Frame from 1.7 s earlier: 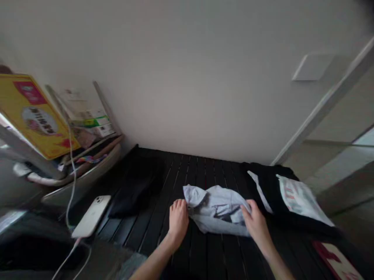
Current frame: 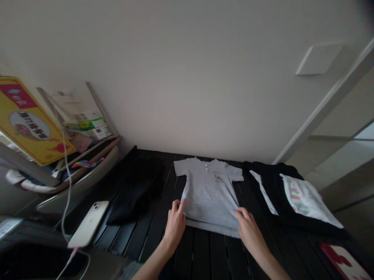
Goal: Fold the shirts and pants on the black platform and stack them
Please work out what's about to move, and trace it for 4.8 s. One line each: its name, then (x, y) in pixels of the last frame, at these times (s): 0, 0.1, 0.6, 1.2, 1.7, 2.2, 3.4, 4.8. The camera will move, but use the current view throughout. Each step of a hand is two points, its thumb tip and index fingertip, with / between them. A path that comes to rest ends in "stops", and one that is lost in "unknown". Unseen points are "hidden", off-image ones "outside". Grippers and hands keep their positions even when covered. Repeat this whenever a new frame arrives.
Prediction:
gray polo shirt: (209, 194) (210, 199) (212, 206) (213, 205) (219, 209) (204, 213) (196, 221) (194, 236)
left hand: (180, 217)/(186, 202) (178, 225)/(186, 211) (185, 203)/(182, 191) (186, 173)/(184, 168) (221, 191)/(225, 184) (203, 199)/(200, 187) (191, 196)/(185, 183) outside
right hand: (244, 223)/(230, 213) (244, 230)/(232, 219) (190, 251)/(184, 222) (185, 256)/(189, 227) (208, 249)/(209, 231) (211, 231)/(209, 218) (192, 191)/(189, 183) unknown

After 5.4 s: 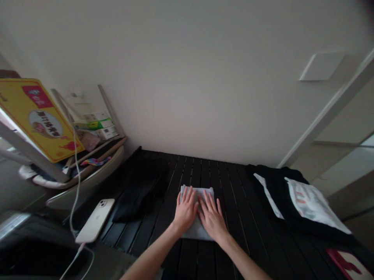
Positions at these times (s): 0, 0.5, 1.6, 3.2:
gray polo shirt: (197, 214) (199, 211) (328, 205) (319, 203)
black t-shirt: (142, 188) (142, 188) (142, 188) (215, 216)
left hand: (195, 201)/(195, 189) (184, 205)/(182, 193) (262, 207)/(251, 185) (175, 196)/(177, 193)
right hand: (200, 208)/(198, 194) (213, 205)/(217, 202) (290, 196)/(294, 188) (254, 211)/(256, 199)

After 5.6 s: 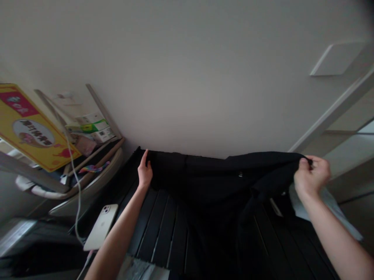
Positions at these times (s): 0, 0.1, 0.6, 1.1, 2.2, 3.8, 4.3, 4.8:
black t-shirt: (219, 198) (218, 196) (213, 203) (207, 208) (211, 214) (218, 219) stops
left hand: (149, 161)/(147, 150) (155, 158)/(148, 146) (196, 196)/(191, 184) (184, 181)/(187, 172) (197, 243)/(207, 232) (193, 153)/(188, 151) (202, 197)/(199, 187) (211, 240)/(214, 214)
right hand: (303, 159)/(307, 153) (286, 160)/(296, 156) (213, 203)/(215, 190) (210, 189)/(211, 179) (222, 269)/(214, 230) unknown

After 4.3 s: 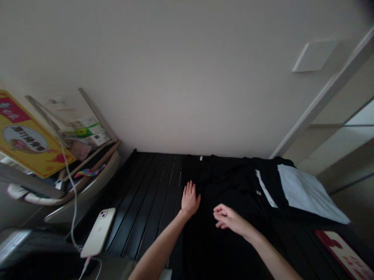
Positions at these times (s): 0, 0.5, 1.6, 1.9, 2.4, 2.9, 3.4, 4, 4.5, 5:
black t-shirt: (216, 214) (216, 214) (221, 213) (223, 213) (214, 215) (214, 216) (214, 217) (211, 232) (210, 230) (210, 237)
left hand: (199, 195)/(196, 184) (209, 235)/(211, 210) (235, 275)/(240, 255) (208, 230)/(207, 211) (211, 229)/(204, 209) (210, 229)/(204, 209) (209, 228)/(204, 209) (195, 187)/(198, 186) (190, 170)/(194, 164) (190, 211)/(194, 199)
right hand: (215, 215)/(215, 212) (201, 172)/(205, 171) unknown

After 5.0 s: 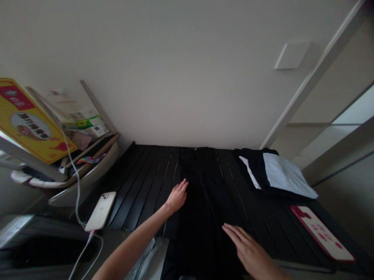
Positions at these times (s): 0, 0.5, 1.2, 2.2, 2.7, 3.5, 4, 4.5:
black t-shirt: (202, 214) (205, 220) (205, 215) (200, 182) (202, 182) (294, 163) (283, 170) (274, 170)
stack of folded black and white clothes: (257, 171) (257, 171) (257, 171) (257, 171) (257, 171) (257, 171) (252, 168) (247, 171)
left hand: (184, 193)/(188, 183) (176, 249)/(194, 231) (189, 232)/(186, 207) (190, 174)/(186, 166) (184, 178)/(176, 171) (260, 164)/(243, 152) (256, 179)/(250, 177) unknown
right hand: (243, 252)/(221, 230) (259, 255)/(228, 240) (233, 230)/(229, 212) (207, 174)/(209, 166) (219, 174)/(221, 175) (290, 148)/(304, 142) (266, 170)/(275, 165) (263, 171)/(271, 167)

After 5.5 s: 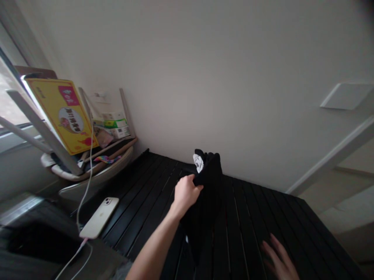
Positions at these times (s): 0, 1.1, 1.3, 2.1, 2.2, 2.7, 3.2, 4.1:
black t-shirt: (213, 194) (161, 191) stops
stack of folded black and white clothes: (202, 194) (138, 179) stops
black pants: (191, 214) (132, 171) (133, 170) (194, 230) (195, 240) (193, 246) (225, 246) (210, 241)
left hand: (201, 188)/(197, 185) (145, 179)/(146, 180) (148, 173)/(147, 174) (186, 175)/(186, 176) (187, 189)/(188, 184) (192, 242)/(191, 221) (205, 233)/(206, 227) (192, 227)/(197, 216)
right hand: (267, 246)/(269, 235) (230, 244)/(230, 238) (228, 243)/(227, 237) (228, 254)/(224, 236) (225, 266)/(221, 240) (224, 272)/(219, 271) (250, 210)/(243, 206) (226, 256)/(229, 256)

